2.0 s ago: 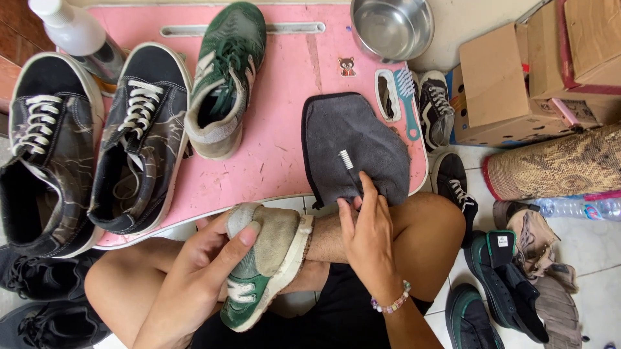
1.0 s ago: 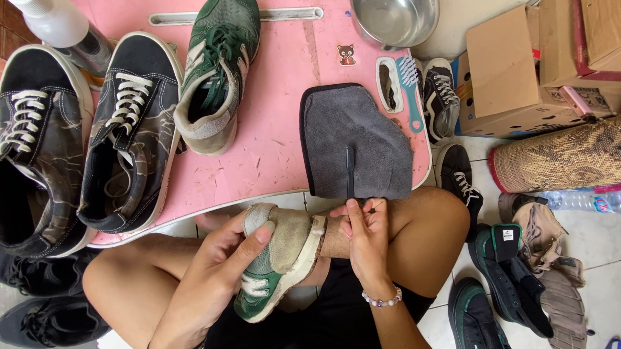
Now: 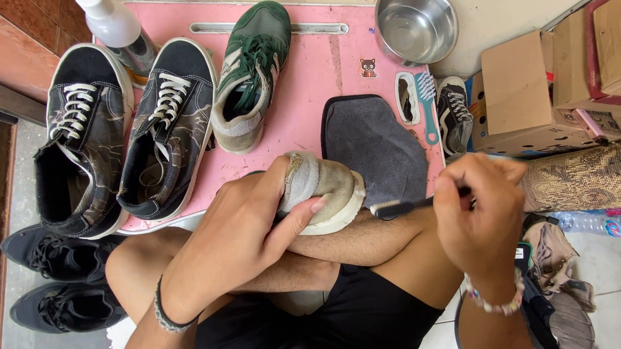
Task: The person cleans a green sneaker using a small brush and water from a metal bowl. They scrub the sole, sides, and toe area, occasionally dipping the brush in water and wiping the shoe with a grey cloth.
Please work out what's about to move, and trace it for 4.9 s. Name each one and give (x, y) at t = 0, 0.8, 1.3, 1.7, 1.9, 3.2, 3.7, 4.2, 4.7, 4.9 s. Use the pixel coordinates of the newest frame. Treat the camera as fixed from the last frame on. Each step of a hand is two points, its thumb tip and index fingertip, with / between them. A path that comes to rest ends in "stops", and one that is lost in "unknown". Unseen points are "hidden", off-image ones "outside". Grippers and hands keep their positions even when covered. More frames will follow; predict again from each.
green sneaker with grey heel: (306, 199) (292, 184) (279, 160) (278, 157) (278, 158) (291, 162) (291, 164) (293, 162) stops
black toothbrush: (419, 203) (393, 178) (380, 136) (368, 134) (380, 124) (355, 146) (380, 126) (369, 132) (397, 112) (439, 64)
left hand: (317, 206)/(302, 176) (323, 178)/(307, 148) (338, 122)/(309, 112) (340, 112)/(321, 109) (337, 112)/(319, 108) (335, 111)/(315, 112) (338, 114)/(318, 114) stops
right hand: (441, 179)/(443, 194) (406, 133)/(416, 162) (386, 111)/(391, 130) (377, 108)/(388, 124) (390, 102)/(402, 120) (358, 121)/(373, 139) (388, 103)/(400, 121) (376, 107)/(387, 123) (394, 89)/(399, 108) (453, 48)/(453, 72)

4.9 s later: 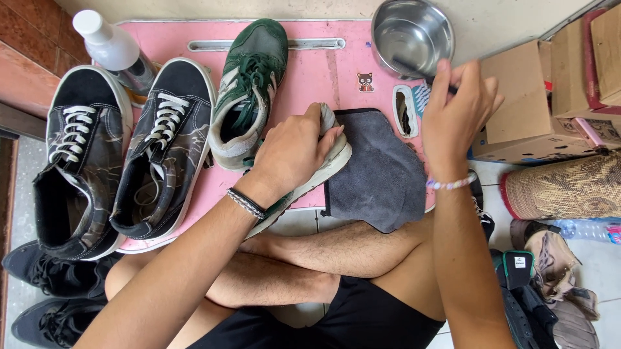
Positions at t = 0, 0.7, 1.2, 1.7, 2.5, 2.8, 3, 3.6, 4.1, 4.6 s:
black toothbrush: (430, 79) (426, 43) (428, 88) (352, 180) (363, 179) (366, 178) (332, 208) (364, 175) (370, 168) (368, 175)
left hand: (336, 129)/(313, 127) (326, 118)/(304, 123) (327, 133)/(310, 112) (326, 131)/(312, 106) (331, 132)/(308, 120) (331, 133)/(308, 121) (329, 135)/(307, 121) (328, 137)/(315, 111) stops
right hand: (442, 63)/(443, 86) (438, 46)/(442, 45) (439, 98)/(440, 97) (366, 190)/(358, 177) (377, 203)/(370, 187) (379, 198)/(374, 179) (350, 230)/(336, 210) (376, 193)/(366, 189) (380, 181)/(369, 171) (382, 188)/(367, 175)

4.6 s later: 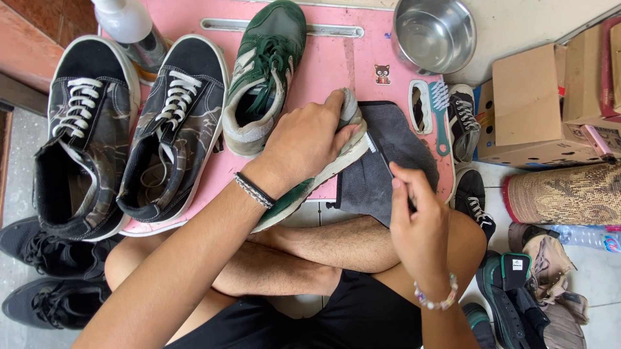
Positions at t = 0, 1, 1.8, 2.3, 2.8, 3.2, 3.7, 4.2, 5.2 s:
black toothbrush: (388, 168) (331, 231) (330, 238) (337, 240) (332, 242) (332, 243) (336, 235) (340, 228) (320, 255)
left hand: (349, 129)/(337, 100) (357, 127)/(337, 95) (352, 116)/(331, 100) (351, 111)/(331, 102) (351, 107)/(331, 94) (347, 105)/(327, 94) (347, 105)/(327, 95) (348, 104)/(326, 95) (346, 103)/(327, 86)
right hand: (402, 182)/(387, 168) (337, 248)/(331, 232) (342, 256)/(336, 240) (348, 259)/(342, 241) (341, 261)/(336, 246) (339, 258)/(335, 245) (343, 249)/(338, 235) (345, 243)/(342, 230) (329, 269)/(326, 261)

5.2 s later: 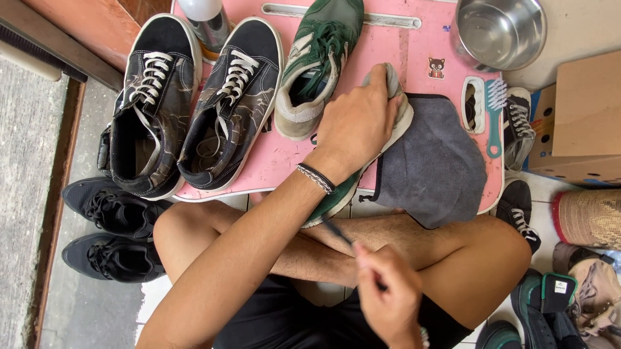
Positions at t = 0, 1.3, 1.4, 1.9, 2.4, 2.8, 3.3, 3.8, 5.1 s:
green sneaker with grey heel: (356, 150) (347, 148) (347, 147) (350, 134) (354, 133) (357, 133) (357, 135) stops
black toothbrush: (350, 244) (508, 50) (507, 52) (513, 69) (432, 165) (364, 240) (368, 241) (391, 217) (423, 147)
left hand: (395, 95)/(376, 76) (387, 93)/(366, 69) (386, 92)/(365, 70) (386, 83)/(372, 59) (387, 81)/(374, 55) (390, 84)/(377, 58) (392, 86)/(379, 56) (395, 86)/(383, 56) (394, 91)/(389, 67)
right hand: (357, 259)/(356, 251) (511, 57)/(507, 50) (508, 58)/(505, 52) (512, 91)/(511, 74) (433, 183)/(431, 164) (367, 299)/(370, 288) (369, 251)/(373, 240) (388, 229)/(394, 215) (417, 162)/(418, 153)

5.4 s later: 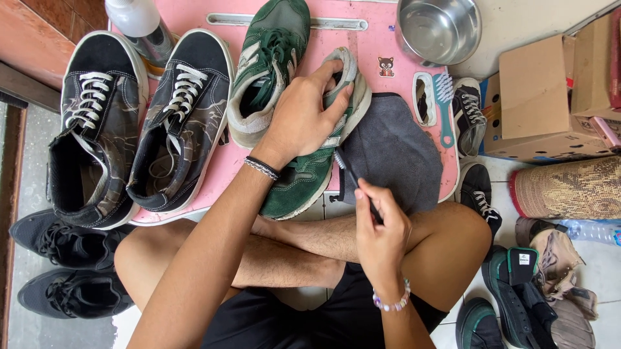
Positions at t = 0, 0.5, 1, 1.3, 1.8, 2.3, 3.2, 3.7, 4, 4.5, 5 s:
black toothbrush: (356, 181) (368, 153) (396, 128) (433, 107) (405, 84) (400, 97) stops
grey cloth with black trim: (392, 153) (392, 153) (392, 153) (392, 153) (392, 153) (392, 153) (369, 164) (349, 184) (329, 207) (313, 221) (399, 182)
right hand: (358, 197)/(360, 185) (372, 168)/(371, 160) (395, 138)/(397, 127) (429, 134)/(433, 117) (415, 111)/(407, 85) (407, 129)/(418, 121) (365, 134)/(362, 114) (345, 182)/(360, 165) (335, 221)/(351, 208) (308, 245)/(325, 238) (454, 148)/(484, 146)

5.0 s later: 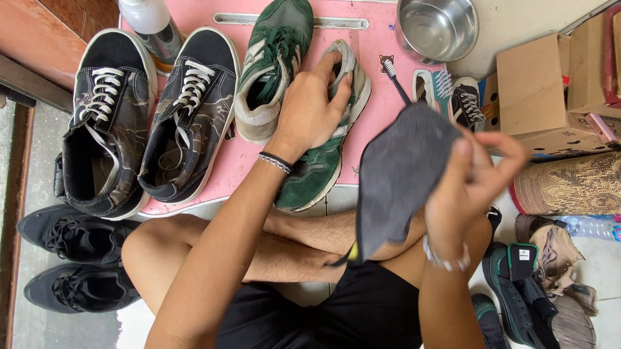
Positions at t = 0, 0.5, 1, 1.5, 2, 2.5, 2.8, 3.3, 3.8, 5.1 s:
black toothbrush: (401, 91) (401, 90) (416, 64) (436, 33) (441, 28) (447, 66) (441, 70) (345, 216) (352, 198) (354, 193)
grey cloth with black trim: (403, 174) (389, 157) stops
left hand: (345, 81)/(337, 60) (358, 80)/(337, 58) (351, 83)/(337, 59) (348, 79)/(339, 58) (347, 81)/(338, 62) (347, 80)/(341, 63) (346, 81)/(339, 63) (348, 84)/(341, 66) stops
right hand: (455, 142)/(485, 139) (406, 104)/(411, 95) (427, 86)/(427, 83) (453, 36)/(448, 26) (446, 37)/(454, 26) (448, 87)/(454, 77) (445, 90)/(450, 82) (350, 228)/(359, 220) (358, 214)/(362, 211) (363, 209)/(368, 208)

